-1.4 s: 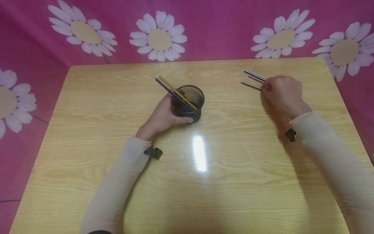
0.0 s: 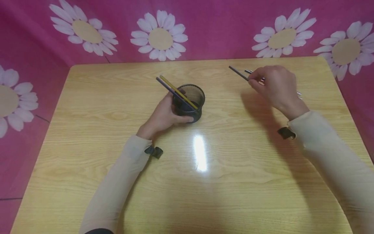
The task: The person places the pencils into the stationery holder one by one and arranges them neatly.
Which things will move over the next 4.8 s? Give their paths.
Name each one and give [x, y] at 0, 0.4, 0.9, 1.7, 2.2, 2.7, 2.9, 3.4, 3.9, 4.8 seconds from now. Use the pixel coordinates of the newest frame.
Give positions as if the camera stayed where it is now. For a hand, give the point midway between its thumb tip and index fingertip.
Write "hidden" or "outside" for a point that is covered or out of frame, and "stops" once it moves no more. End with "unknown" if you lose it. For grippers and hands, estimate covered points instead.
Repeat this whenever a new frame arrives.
black pencil: [251, 82] [243, 81] [230, 75] [202, 65] [191, 64] [184, 72] [185, 76] [187, 83] [185, 85] [183, 86]
right hand: [249, 81] [242, 79] [230, 75] [207, 67] [197, 65] [189, 73] [189, 76] [190, 81] [188, 83] [185, 86]

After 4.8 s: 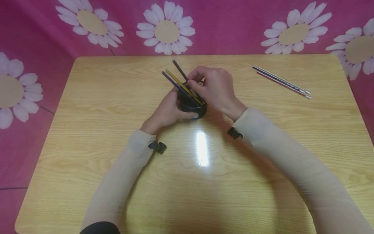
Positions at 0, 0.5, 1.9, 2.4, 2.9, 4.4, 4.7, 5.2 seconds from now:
black pencil: [189, 82] [188, 84] [184, 89] stops
right hand: [191, 81] [190, 83] [217, 77] [239, 79] [249, 81] [276, 84] stops

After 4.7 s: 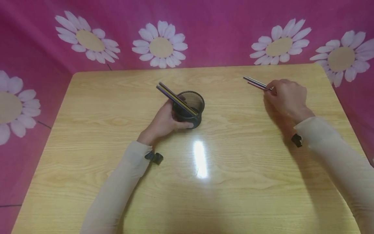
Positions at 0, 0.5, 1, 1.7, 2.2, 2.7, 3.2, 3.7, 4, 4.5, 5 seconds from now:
red pencil: [272, 92] [272, 92] [272, 92] [271, 93] [270, 94] [266, 91] [252, 87] [234, 85] [224, 83] [208, 78] [196, 74]
right hand: [267, 92] [267, 92] [267, 92] [267, 92] [266, 92] [261, 90] [249, 84] [232, 82] [223, 81] [210, 78] [201, 75]

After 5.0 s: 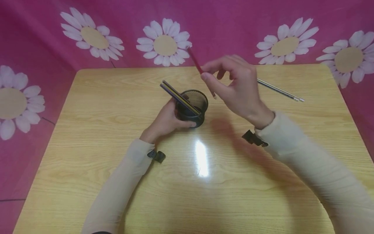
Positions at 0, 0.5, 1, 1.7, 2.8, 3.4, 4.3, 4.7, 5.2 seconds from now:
red pencil: [202, 73] [194, 78] [193, 88] [189, 92] [184, 93] [183, 96] stops
right hand: [206, 74] [199, 79] [197, 88] [191, 91] [186, 92] [189, 93] [234, 88] [245, 89] [256, 85]

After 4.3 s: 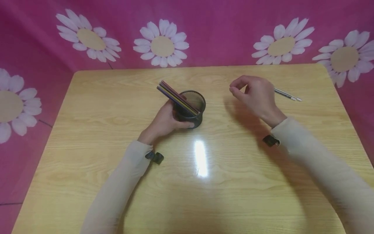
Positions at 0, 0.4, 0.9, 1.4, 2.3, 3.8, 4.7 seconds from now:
blue and silver striped pencil: [271, 89] [271, 89] [271, 89] [271, 89] [269, 88] [265, 86] [239, 80]
right hand: [232, 88] [242, 89] [253, 85] [262, 87] [265, 86] [262, 85] [238, 78]

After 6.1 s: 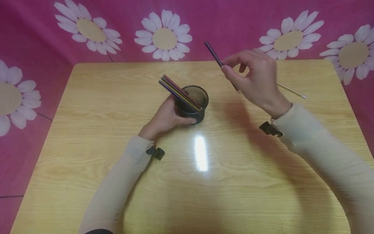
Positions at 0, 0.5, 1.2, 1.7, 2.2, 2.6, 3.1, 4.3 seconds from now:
blue and silver striped pencil: [223, 67] [215, 64] [198, 65] [193, 78] [192, 88] [189, 89] [188, 91] [183, 92]
right hand: [225, 67] [218, 65] [204, 67] [198, 79] [196, 87] [193, 90] [191, 92] [185, 92]

